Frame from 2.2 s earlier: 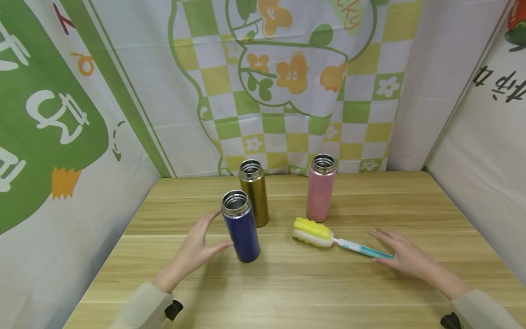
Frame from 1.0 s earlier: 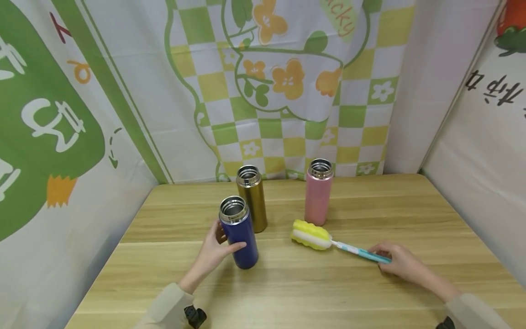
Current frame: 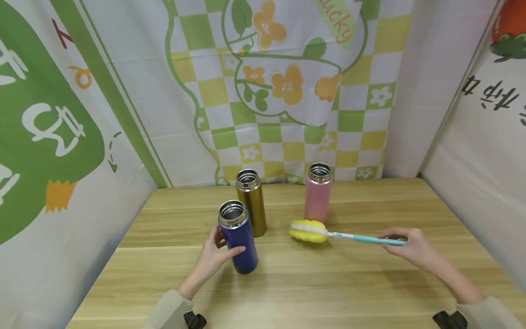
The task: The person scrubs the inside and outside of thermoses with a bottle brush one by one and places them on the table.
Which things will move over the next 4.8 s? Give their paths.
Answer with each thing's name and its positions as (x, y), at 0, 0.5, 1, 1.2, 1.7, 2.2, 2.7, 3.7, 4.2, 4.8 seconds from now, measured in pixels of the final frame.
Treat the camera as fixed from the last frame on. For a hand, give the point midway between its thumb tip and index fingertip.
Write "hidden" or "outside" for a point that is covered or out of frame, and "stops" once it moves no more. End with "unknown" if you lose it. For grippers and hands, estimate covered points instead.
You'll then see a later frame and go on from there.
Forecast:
blue thermos: (238, 239) (239, 238) (242, 238) (246, 239) (267, 243) (281, 245) (287, 247) (294, 251) stops
bottle brush with yellow sponge and teal handle: (345, 236) (343, 226) (344, 218) (344, 212) (357, 195) (369, 178) (369, 168) (351, 161) (335, 154) (312, 157)
left hand: (230, 230) (230, 231) (234, 232) (238, 231) (259, 233) (273, 237) (279, 240) (285, 242) stops
right hand: (371, 240) (370, 221) (370, 207) (377, 201) (396, 182) (412, 166) (414, 149) (383, 117) (359, 96) (316, 95)

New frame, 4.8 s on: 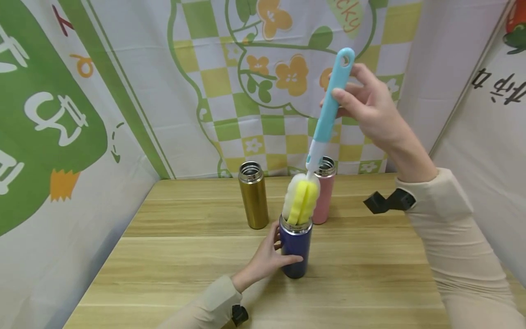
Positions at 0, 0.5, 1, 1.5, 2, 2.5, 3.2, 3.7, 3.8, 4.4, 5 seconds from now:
blue thermos: (296, 244) (295, 245) (295, 245) (295, 244) (295, 245) (295, 245) (296, 244) (293, 241) (291, 238) (282, 240) (277, 247)
bottle brush with yellow sponge and teal handle: (316, 151) (309, 159) (297, 172) (296, 182) (295, 194) (295, 219) (297, 221) (303, 216) (303, 216) (313, 216) (318, 221)
left hand: (287, 236) (287, 236) (287, 236) (287, 236) (287, 236) (287, 235) (287, 237) (283, 235) (282, 234) (276, 238) (271, 245)
right hand: (323, 87) (307, 99) (287, 117) (284, 129) (281, 149) (283, 184) (287, 191) (301, 188) (307, 186) (329, 191) (343, 196)

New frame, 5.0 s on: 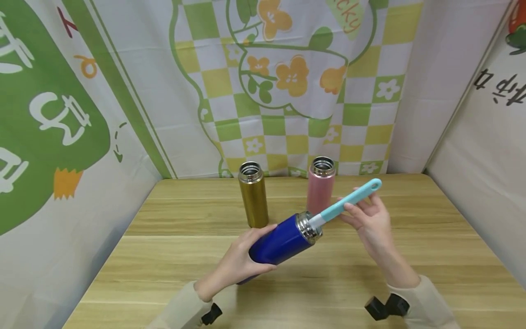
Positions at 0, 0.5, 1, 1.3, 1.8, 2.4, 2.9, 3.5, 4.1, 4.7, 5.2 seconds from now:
bottle brush with yellow sponge and teal handle: (316, 221) (333, 216) (348, 211) (345, 210) (333, 213) (310, 224) (315, 223) (331, 219) (339, 217) (344, 215) (335, 216)
right hand: (341, 196) (364, 192) (380, 188) (377, 187) (364, 189) (332, 205) (344, 200) (364, 192) (371, 192) (375, 192) (366, 193)

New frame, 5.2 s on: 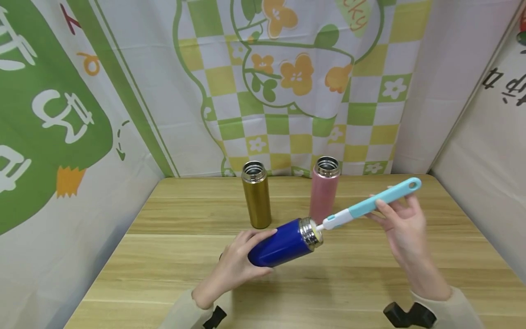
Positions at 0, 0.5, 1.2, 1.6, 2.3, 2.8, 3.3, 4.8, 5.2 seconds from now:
bottle brush with yellow sponge and teal handle: (340, 218) (314, 227) (327, 222) (339, 217) (353, 213) (351, 216) (328, 226) (337, 222) (343, 220)
right hand: (372, 194) (339, 204) (359, 194) (373, 189) (389, 188) (384, 190) (362, 197) (372, 198) (379, 197)

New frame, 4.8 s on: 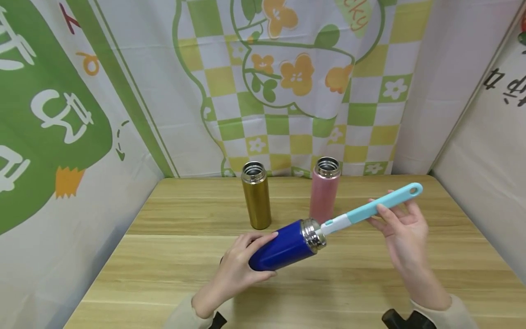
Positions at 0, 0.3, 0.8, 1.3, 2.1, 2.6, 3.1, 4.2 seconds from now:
blue thermos: (273, 252) (271, 253) (266, 256) (263, 255) (247, 251) (244, 244) (251, 240) (261, 254)
bottle brush with yellow sponge and teal handle: (338, 223) (344, 221) (355, 220) (363, 215) (396, 203) (385, 210) (375, 214) (370, 202)
left hand: (269, 252) (268, 253) (263, 255) (259, 255) (244, 252) (241, 245) (248, 242) (257, 256)
right hand: (373, 199) (380, 198) (391, 196) (399, 193) (434, 186) (422, 189) (409, 190) (404, 187)

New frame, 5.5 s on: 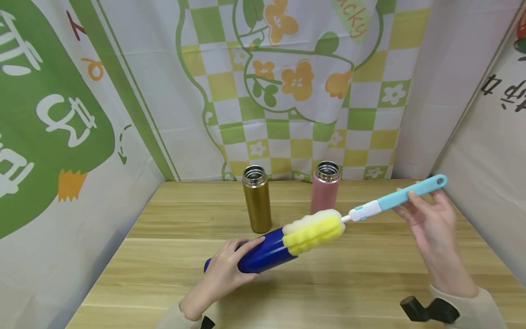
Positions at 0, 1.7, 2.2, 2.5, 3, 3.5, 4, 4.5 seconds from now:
blue thermos: (258, 255) (262, 255) (271, 254) (274, 252) (279, 252) (279, 251) (276, 242) (277, 244)
bottle brush with yellow sponge and teal handle: (367, 210) hidden (369, 205) (367, 194) (358, 178) (349, 185) (334, 219) (331, 217)
left hand: (255, 255) (250, 238) (255, 234) (257, 231) (262, 231) (262, 229) (257, 222) (260, 224)

